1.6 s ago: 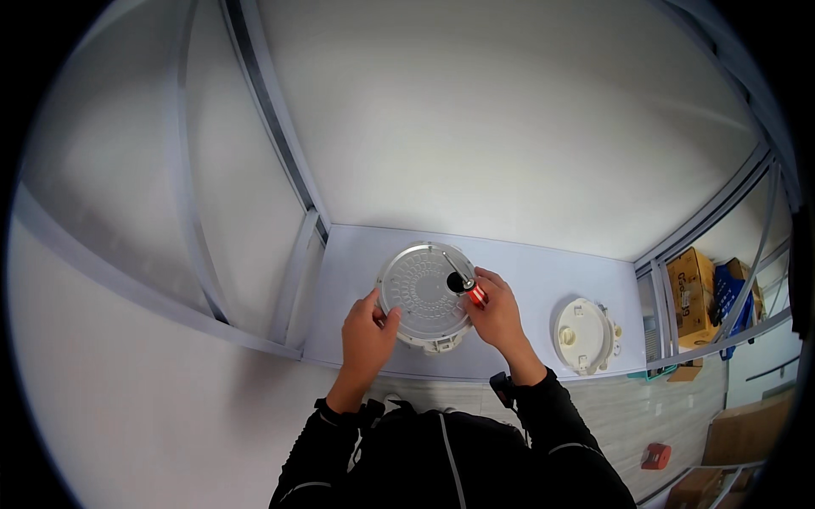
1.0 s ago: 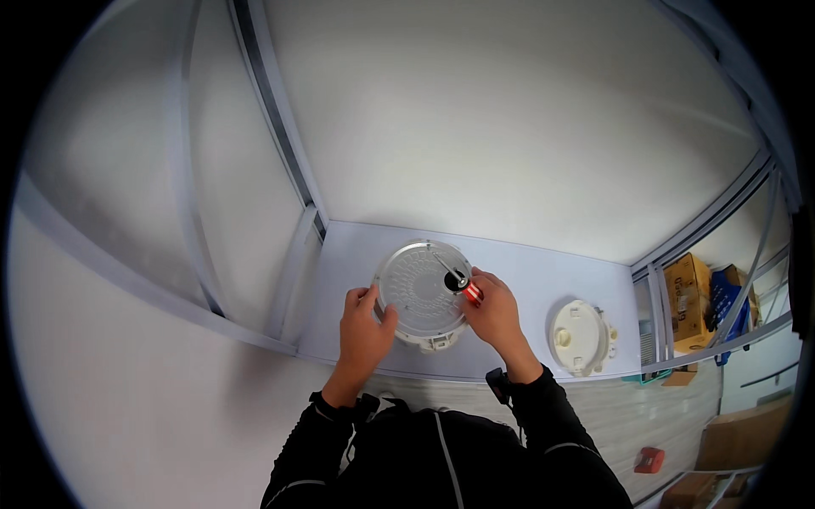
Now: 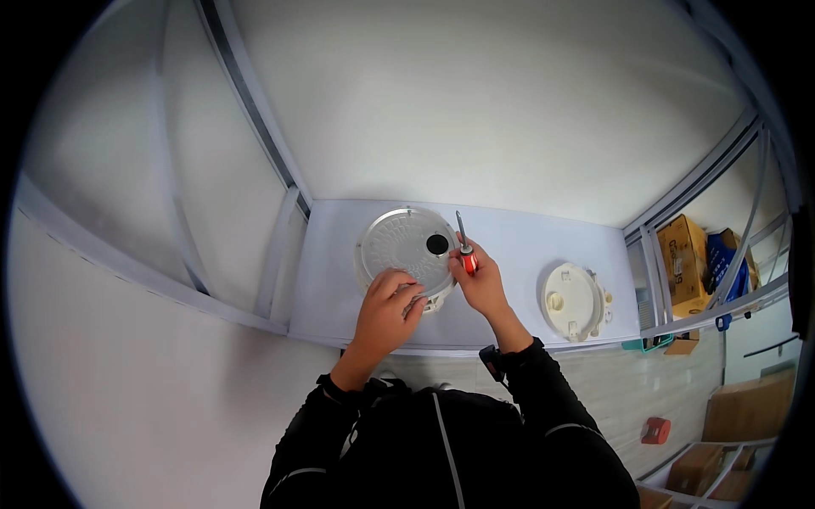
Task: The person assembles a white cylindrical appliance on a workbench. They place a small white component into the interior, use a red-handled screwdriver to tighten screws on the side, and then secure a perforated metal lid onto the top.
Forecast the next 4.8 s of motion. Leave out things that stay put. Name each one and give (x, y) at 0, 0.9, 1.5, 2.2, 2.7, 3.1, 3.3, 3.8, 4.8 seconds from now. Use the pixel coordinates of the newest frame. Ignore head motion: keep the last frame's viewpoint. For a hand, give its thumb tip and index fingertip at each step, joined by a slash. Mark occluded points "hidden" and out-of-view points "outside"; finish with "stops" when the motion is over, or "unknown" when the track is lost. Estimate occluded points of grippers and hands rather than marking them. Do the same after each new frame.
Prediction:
red-handled screwdriver: (467, 255) (462, 256) (460, 260) (462, 259) (462, 258) (463, 258) (466, 258) (461, 277) (452, 300)
left hand: (419, 301)/(419, 290) (398, 280)/(396, 276) (419, 296)/(421, 291) (415, 293)/(419, 290) (400, 292)/(400, 284) (387, 298)/(387, 291) (390, 299)/(389, 293) (419, 308)/(418, 304) (431, 307)/(429, 303)
right hand: (451, 261)/(455, 238) (447, 261)/(451, 247) (447, 263)/(453, 258) (447, 263)/(452, 255) (447, 262)/(452, 255) (448, 263)/(453, 255) (449, 263)/(456, 245) (450, 283)/(453, 269) (446, 308)/(444, 290)

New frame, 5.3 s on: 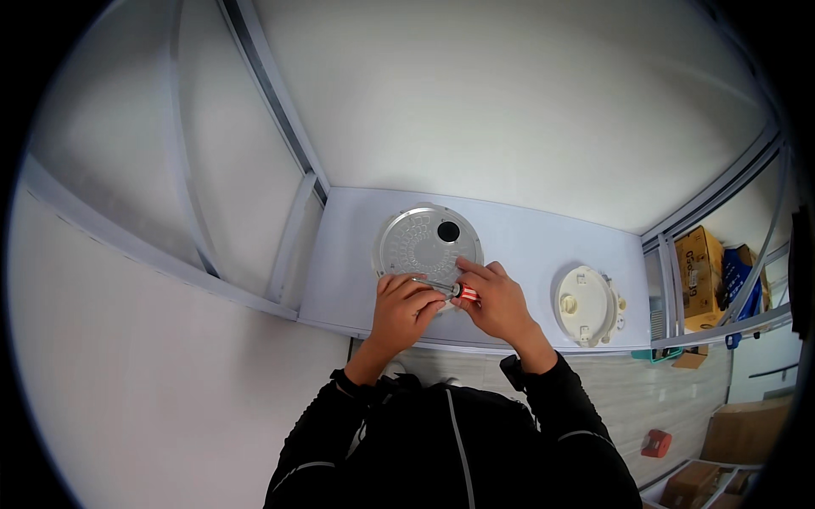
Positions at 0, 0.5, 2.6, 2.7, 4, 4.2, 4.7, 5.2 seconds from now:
red-handled screwdriver: (461, 291) (461, 290) (453, 298) (453, 297) (449, 295) (449, 296) (449, 295) (495, 263)
left hand: (441, 302)/(441, 298) (443, 303)/(441, 299) (422, 299)/(419, 294) (421, 299)/(419, 294) (430, 301)/(431, 296) stops
right hand: (457, 302)/(460, 285) (458, 303)/(461, 282) (443, 303)/(452, 291) (443, 303)/(452, 291) (442, 301)/(451, 294) (441, 301)/(450, 295) (443, 301)/(450, 294) (474, 292)/(491, 249)

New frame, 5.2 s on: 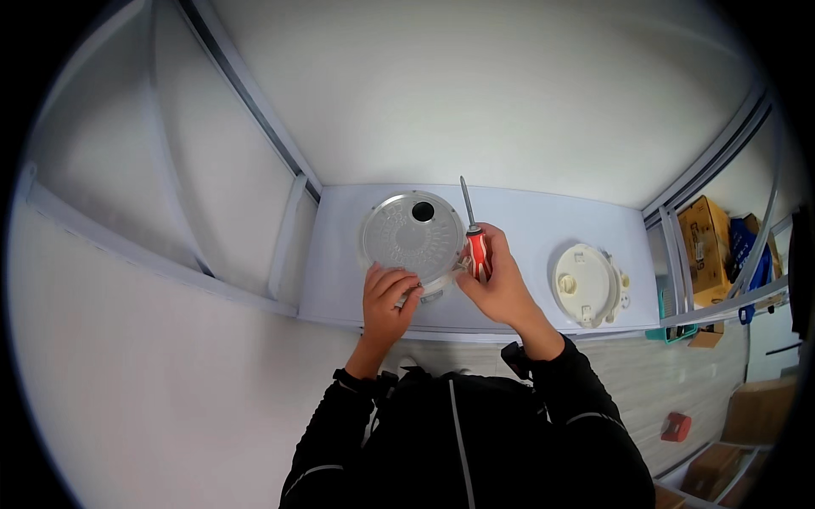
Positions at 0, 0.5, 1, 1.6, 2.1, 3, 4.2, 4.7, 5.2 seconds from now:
red-handled screwdriver: (476, 244) (461, 253) (464, 276) (452, 265) (444, 267) (416, 269) (407, 269) (415, 272) (429, 267)
right hand: (458, 274)/(472, 231) (466, 302)/(465, 272) (471, 290)/(480, 241) (454, 274)/(469, 233) (436, 279)/(463, 229) (427, 264)/(424, 216) (408, 275)/(415, 229) (417, 278)/(423, 231) (433, 269)/(437, 225)

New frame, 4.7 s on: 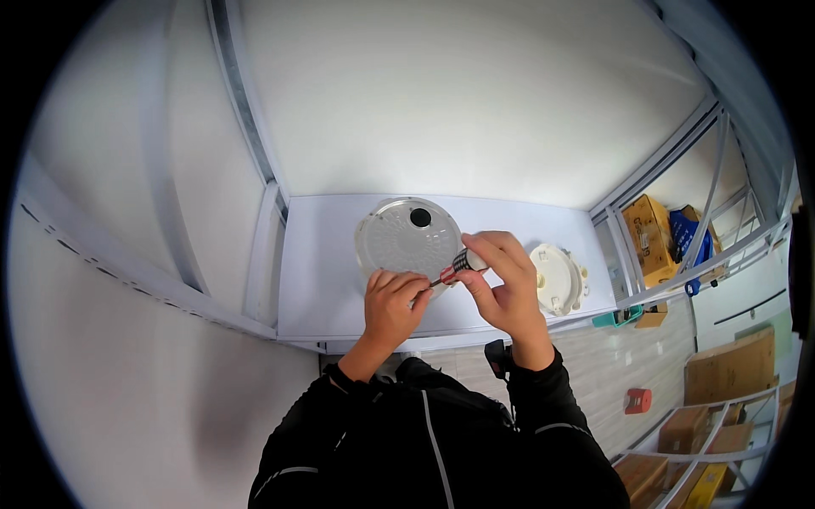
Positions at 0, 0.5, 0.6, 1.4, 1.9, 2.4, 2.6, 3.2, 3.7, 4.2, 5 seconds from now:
red-handled screwdriver: (455, 271) (459, 267) (460, 266) (459, 270) (458, 268) (451, 263) (450, 263) (460, 260) (475, 255) (478, 266) (492, 275)
white round appliance with perforated metal lid: (409, 244) (409, 244) (409, 244) (409, 244) (409, 244) (409, 244) (409, 244) (409, 244) (413, 245) (423, 253) (428, 253)
left hand: (427, 291)/(425, 286) (428, 291)/(425, 287) (428, 291)/(426, 287) (427, 291)/(424, 287) (426, 292)/(424, 287) (427, 293)/(425, 285) (427, 293)/(426, 285) (387, 286)/(383, 258) (403, 293)/(393, 272) (423, 297)/(421, 286) (416, 279)/(411, 279)
right hand: (456, 277)/(462, 232) (459, 269)/(470, 226) (458, 270)/(472, 226) (468, 269)/(474, 231) (448, 277)/(465, 231) (457, 262)/(465, 220) (450, 267)/(464, 222) (447, 269)/(478, 209) (458, 263)/(501, 209) (459, 274)/(495, 225) (468, 286)/(503, 241)

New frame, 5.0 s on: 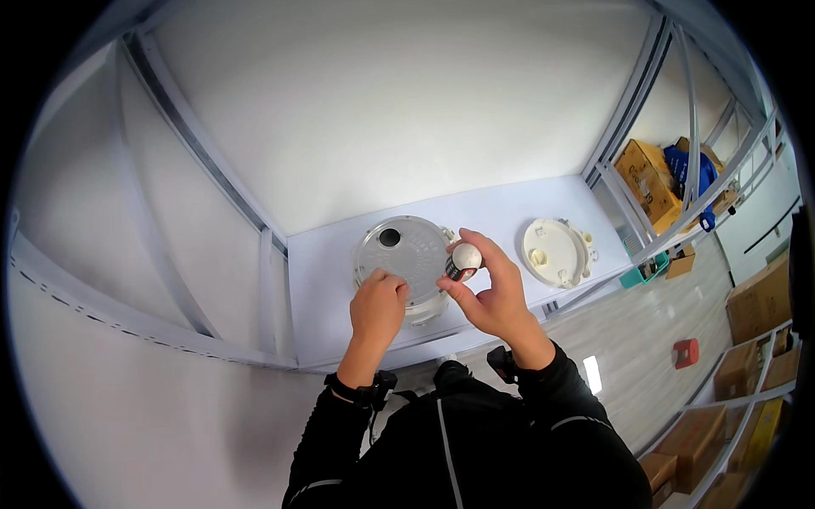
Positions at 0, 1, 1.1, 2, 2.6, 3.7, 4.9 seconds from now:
red-handled screwdriver: (457, 266) (448, 269) (448, 269) (439, 275) (432, 280) (416, 276) (417, 279)
left hand: (406, 287)/(402, 287) (404, 301)/(406, 296) (405, 303)/(407, 297) (410, 308)/(410, 299) stops
right hand: (439, 282)/(457, 231) (431, 285)/(448, 232) (431, 284)/(448, 231) (424, 294)/(443, 235) (417, 300)/(432, 244) (405, 294)/(407, 245) (407, 292)/(409, 249)

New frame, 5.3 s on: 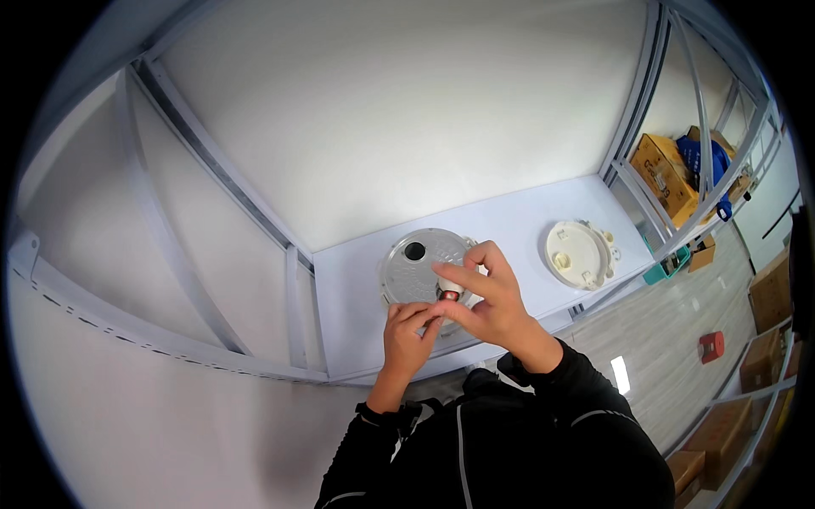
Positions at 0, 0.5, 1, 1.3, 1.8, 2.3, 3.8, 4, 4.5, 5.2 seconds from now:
left hand: (440, 320)/(437, 312) (439, 319)/(439, 310) (439, 320)/(437, 311) (439, 320)/(439, 311) (440, 320)/(437, 310) (440, 320)/(438, 309) (439, 320)/(439, 309) (438, 320)/(438, 307) (415, 321)/(411, 305) (447, 324)/(437, 318)
right hand: (438, 300)/(435, 260) (428, 304)/(424, 257) (426, 301)/(424, 249) (437, 296)/(427, 258) (426, 303)/(420, 258) (420, 306)/(415, 264) (439, 302)/(433, 260) (433, 300)/(426, 253) (439, 303)/(435, 252) (447, 296)/(459, 238)

